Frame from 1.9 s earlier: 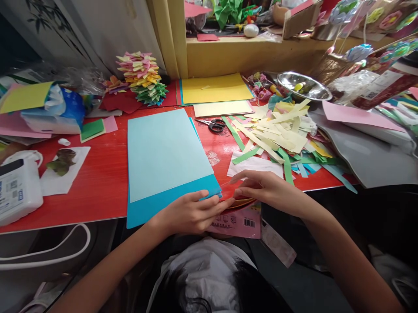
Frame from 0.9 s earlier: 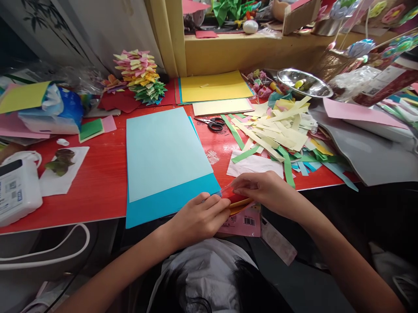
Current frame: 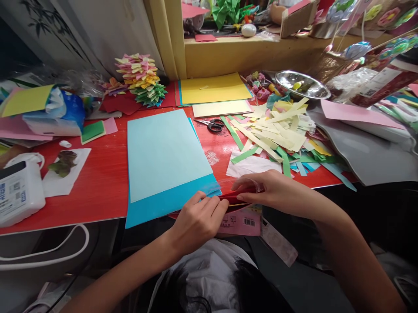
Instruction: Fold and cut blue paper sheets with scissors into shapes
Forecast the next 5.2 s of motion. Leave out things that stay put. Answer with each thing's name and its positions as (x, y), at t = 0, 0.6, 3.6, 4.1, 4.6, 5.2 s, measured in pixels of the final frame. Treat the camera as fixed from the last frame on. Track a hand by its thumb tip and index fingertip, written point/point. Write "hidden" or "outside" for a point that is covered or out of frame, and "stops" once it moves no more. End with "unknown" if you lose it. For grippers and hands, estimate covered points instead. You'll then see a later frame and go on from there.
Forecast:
pink plastic-wrapped paper pack: (232, 217) (225, 218) hidden (228, 194) (238, 217) (235, 219)
stack of yellow paper sheets: (214, 89) (214, 89) hidden (218, 79) stops
left hand: (222, 208)/(226, 204) (201, 207)/(207, 206) unknown
right hand: (239, 195)/(234, 194) (242, 180)/(237, 185) unknown

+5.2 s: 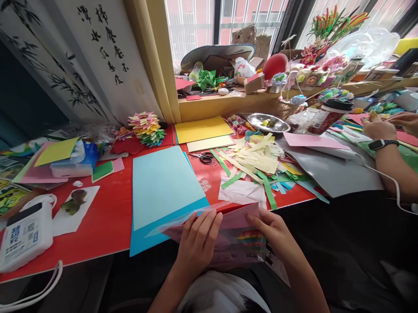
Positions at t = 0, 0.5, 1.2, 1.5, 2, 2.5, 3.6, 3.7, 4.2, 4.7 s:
pink plastic-wrapped paper pack: (225, 237) (225, 235) (224, 236) (223, 236) (220, 235) (220, 237) (222, 243) (222, 242) (218, 236) (210, 238)
left hand: (212, 229)/(220, 216) (211, 232)/(221, 218) (210, 233)/(221, 221) (210, 234)/(220, 224) (195, 231)/(202, 227) (171, 235)/(185, 231) (202, 233)/(209, 219) (203, 230)/(209, 210) (183, 244)/(190, 225) (164, 243)/(177, 241)
right hand: (248, 215)/(238, 213) (248, 216)/(237, 212) (247, 216)/(237, 211) (248, 219)/(238, 214) (250, 219)/(242, 214) (263, 203)/(258, 189) (247, 205)/(242, 199) (248, 205)/(243, 196) (249, 207)/(248, 214) (256, 206)/(246, 201)

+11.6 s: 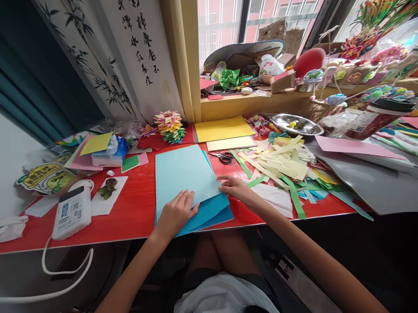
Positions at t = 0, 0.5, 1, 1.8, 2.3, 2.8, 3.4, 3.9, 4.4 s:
pale blue paper sheet: (184, 177) (191, 180) (247, 187) (246, 206) (243, 212) (247, 213) stops
stack of bright blue paper sheets: (206, 213) (206, 213) (206, 213) (180, 179) (187, 185) stops
left hand: (197, 205)/(196, 193) (186, 204)/(198, 189) (196, 233)/(197, 209) (163, 201)/(166, 207) (233, 232)/(239, 207) (233, 220)/(239, 212) (233, 219)/(240, 212) (231, 218)/(236, 214) (233, 218)/(234, 213)
right hand: (219, 188)/(215, 180) (229, 177)/(224, 176) (264, 181)/(259, 169) (266, 197)/(263, 181) (259, 208)/(254, 194) stops

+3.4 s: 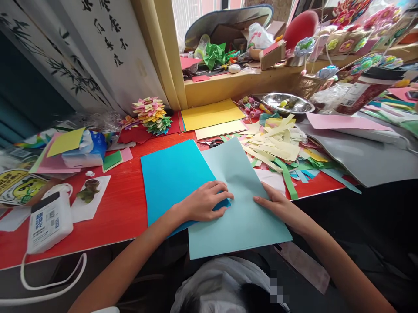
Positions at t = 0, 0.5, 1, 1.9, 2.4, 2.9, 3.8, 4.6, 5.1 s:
pale blue paper sheet: (238, 202) (238, 202) (239, 202) (239, 202) (238, 202) (239, 202) (239, 201) (255, 196) (230, 192)
stack of bright blue paper sheets: (176, 180) (176, 179) (176, 178) (175, 179) (174, 178) (174, 179) (175, 178) (172, 179) (158, 185)
left hand: (226, 209)/(233, 200) (224, 208)/(229, 203) (227, 207)/(227, 202) (219, 202)/(226, 202) (219, 201)/(228, 203) (220, 201)/(227, 202) (214, 192)/(223, 201) (211, 181)/(209, 195) (155, 161)/(155, 184)
right hand: (253, 195)/(246, 179) (254, 194)/(247, 179) (254, 193)/(246, 179) (253, 193)/(247, 178) (254, 193)/(247, 178) (254, 193)/(247, 177) (254, 193)/(247, 178) (273, 184)/(265, 171) unknown

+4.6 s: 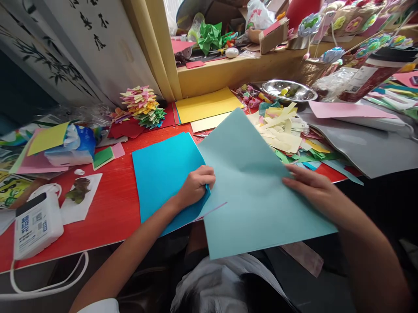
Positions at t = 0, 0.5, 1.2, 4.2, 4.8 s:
pale blue paper sheet: (255, 191) (229, 187) (195, 182) hidden (199, 150)
stack of bright blue paper sheets: (167, 177) (147, 185) (148, 188) (171, 179) (180, 188)
left hand: (208, 177)/(207, 192) (141, 158)/(144, 184) (181, 153)/(171, 173) (233, 196)/(226, 201) (163, 141)/(160, 139)

